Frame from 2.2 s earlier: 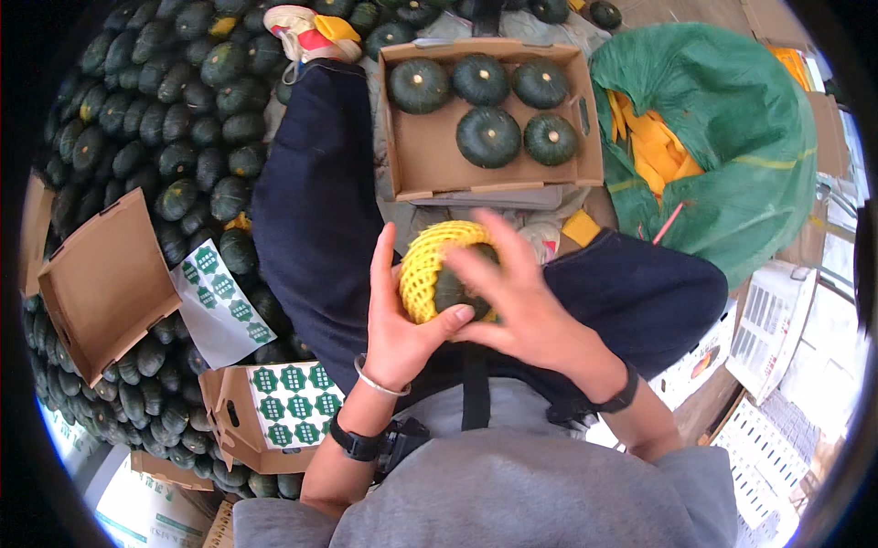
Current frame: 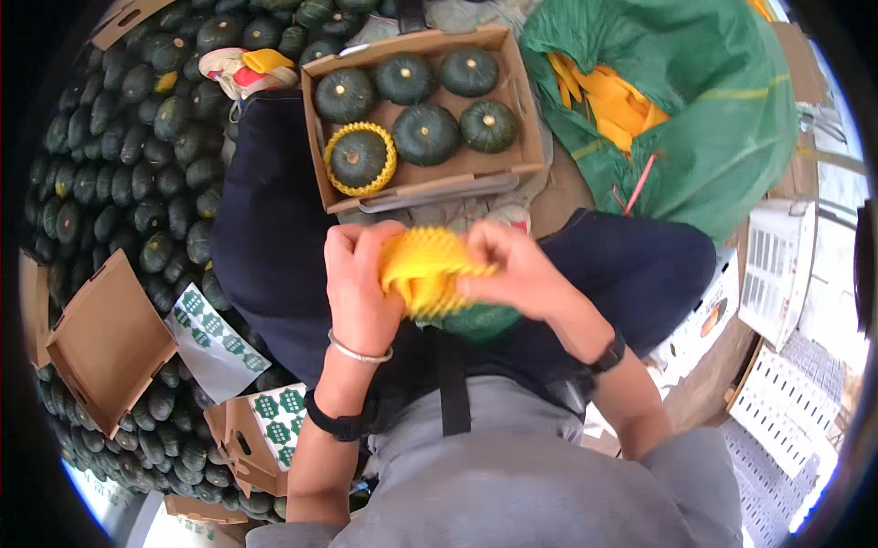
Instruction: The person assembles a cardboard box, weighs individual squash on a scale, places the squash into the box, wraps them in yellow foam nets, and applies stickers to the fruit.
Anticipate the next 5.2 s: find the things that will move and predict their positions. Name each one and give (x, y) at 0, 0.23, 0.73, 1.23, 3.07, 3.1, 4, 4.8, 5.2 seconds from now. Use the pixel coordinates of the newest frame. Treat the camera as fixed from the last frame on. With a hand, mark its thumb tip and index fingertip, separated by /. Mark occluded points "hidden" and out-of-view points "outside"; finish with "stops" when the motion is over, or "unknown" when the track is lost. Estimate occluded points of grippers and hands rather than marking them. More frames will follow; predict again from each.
dark green squash: (427, 134) (427, 134) (427, 181) (423, 272) (490, 133) stops
dark green squash: (488, 126) (488, 126) (488, 126) (488, 126) (488, 126) (488, 126) (488, 126) (416, 148) (407, 216)
yellow foam net: (431, 271) (417, 348) (428, 188) (417, 255) (491, 134) stops
yellow foam net: hidden hidden hidden hidden hidden hidden (419, 327) (425, 165) (406, 221)
left hand: (395, 265)/(396, 229) (357, 267)/(429, 227) (374, 186)/(380, 185) (346, 249)/(414, 232) (422, 195)/(415, 163) (430, 201)/(424, 169) (427, 304)/(401, 227) (403, 152)/(408, 156) (352, 200)/(370, 196)
right hand: (463, 284)/(477, 264) (487, 310)/(465, 272) (447, 152)/(464, 142) (465, 201)/(450, 188) (562, 68)/(577, 70) (564, 63)/(579, 62) (435, 310)/(422, 275) (422, 135)/(428, 122) (438, 183)/(457, 173)

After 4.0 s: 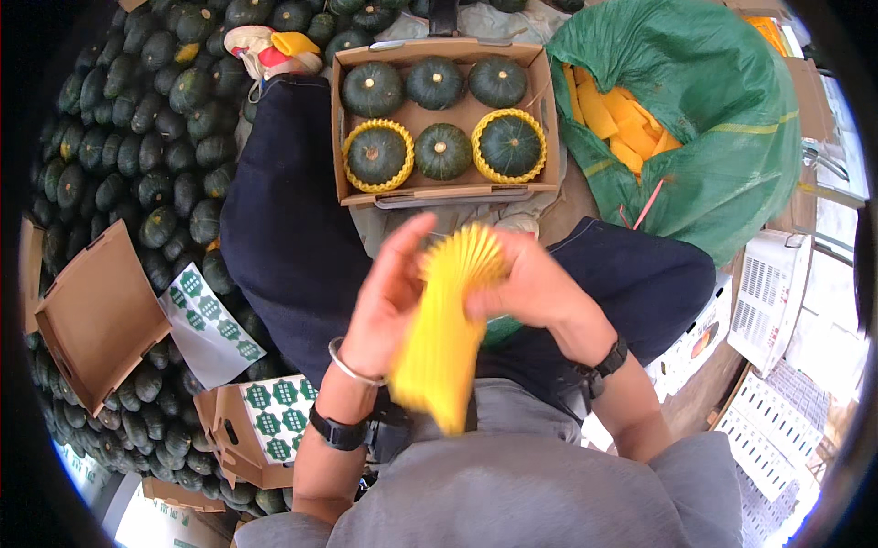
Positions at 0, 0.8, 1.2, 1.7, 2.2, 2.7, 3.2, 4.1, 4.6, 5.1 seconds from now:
dark green squash: (443, 151) (442, 151) (437, 215) (447, 291) (434, 261) (433, 157) (457, 146) (448, 149) stops
yellow foam net: (446, 322) (449, 168) (435, 219) (445, 288) (421, 257) (423, 158) (457, 147) (447, 151) stops
yellow foam net: hidden hidden hidden hidden hidden hidden hidden (500, 107) (463, 245) (397, 306)
left hand: (456, 299)/(435, 223) (430, 152)/(433, 157) (381, 193)/(399, 191) (420, 276)/(476, 271) (459, 301)/(383, 217) (406, 170)/(413, 135) (366, 146)/(341, 107) (466, 187)/(474, 145) (456, 252)/(422, 188) (396, 263)/(413, 236)
right hand: (467, 305)/(453, 271) (449, 138)/(455, 126) (472, 185)/(490, 179) (501, 231)/(476, 195) (436, 311)/(408, 240) (436, 185)/(421, 136) (602, 94)/(612, 102) (509, 174)/(500, 135) (483, 233)/(490, 184) (444, 305)/(431, 269)

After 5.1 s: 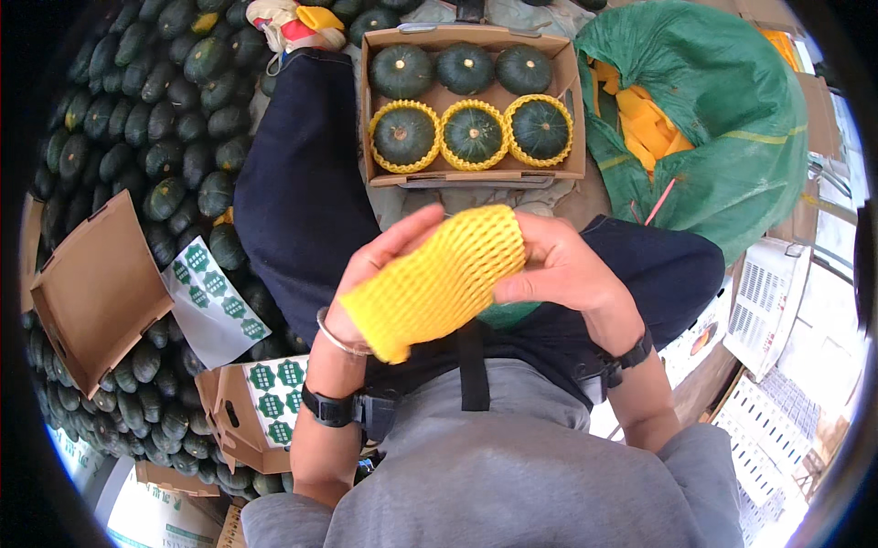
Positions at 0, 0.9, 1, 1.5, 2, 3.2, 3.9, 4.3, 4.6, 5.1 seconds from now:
dark green squash: (401, 71) (406, 76) (412, 109) (423, 202) (416, 184) (410, 76) stops
yellow foam net: (435, 281) (408, 80) (404, 90) (409, 171) (384, 155) (410, 78) stops
yellow foam net: hidden hidden hidden hidden hidden hidden (483, 215) (476, 225) (476, 193) (493, 85)
left hand: (428, 238)/(443, 212) (381, 95)/(385, 99) (360, 109)/(370, 108) (396, 193)/(473, 204) (444, 215)/(363, 147) (423, 144)/(418, 120) (458, 185)/(471, 181) (439, 194)/(459, 181) (429, 205)/(431, 155) (473, 85)/(471, 91)
right hand: (480, 281)/(466, 246) (424, 54)/(438, 52) (443, 82)/(462, 70) (479, 124)/(449, 114) (415, 245)/(387, 148) (626, 107)/(631, 95) (520, 217)/(507, 201) (514, 223)/(501, 191) (500, 196)/(525, 186) (503, 50)/(502, 50)

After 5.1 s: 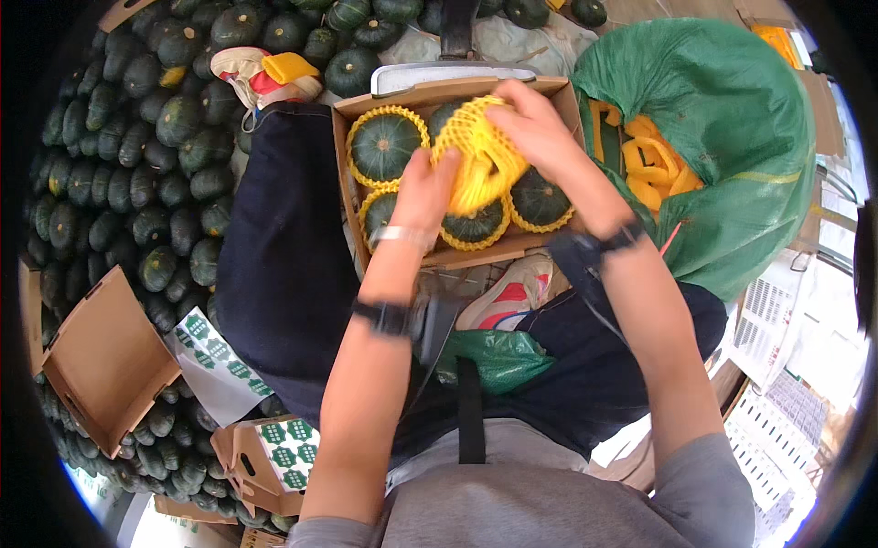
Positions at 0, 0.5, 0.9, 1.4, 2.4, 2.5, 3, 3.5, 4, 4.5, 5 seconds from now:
dark green squash: (456, 130) (460, 253) (460, 291) (447, 220) (458, 139) stops
dark green squash: (523, 124) (523, 124) (523, 124) (523, 124) (523, 124) (523, 124) (523, 124) (523, 124) (527, 130) (510, 281) (493, 338)
yellow foam net: (479, 153) (459, 234) (461, 294) (425, 218) (459, 140) stops
yellow foam net: hidden hidden hidden hidden (609, 144) (590, 175) (484, 360) (489, 361) (534, 146) (508, 274) (493, 336)
left hand: (458, 151)/(457, 153) (397, 201)/(429, 188) (457, 325)/(424, 248) (443, 263)/(377, 205) (459, 246)/(449, 205) (511, 258)/(479, 194) (465, 327)/(478, 313) (461, 336)/(488, 274) (503, 146)/(497, 144) (435, 227)/(486, 217) (488, 364)/(434, 277)
right hand: (489, 109)/(488, 106) (491, 177)/(492, 190) (482, 326)/(483, 224) (437, 268)/(428, 188) (610, 135)/(624, 113) (595, 171)/(606, 131) (533, 341)/(522, 316) (521, 382)/(515, 344) (538, 109)/(547, 100) (547, 208)/(538, 223) (517, 378)/(532, 276)

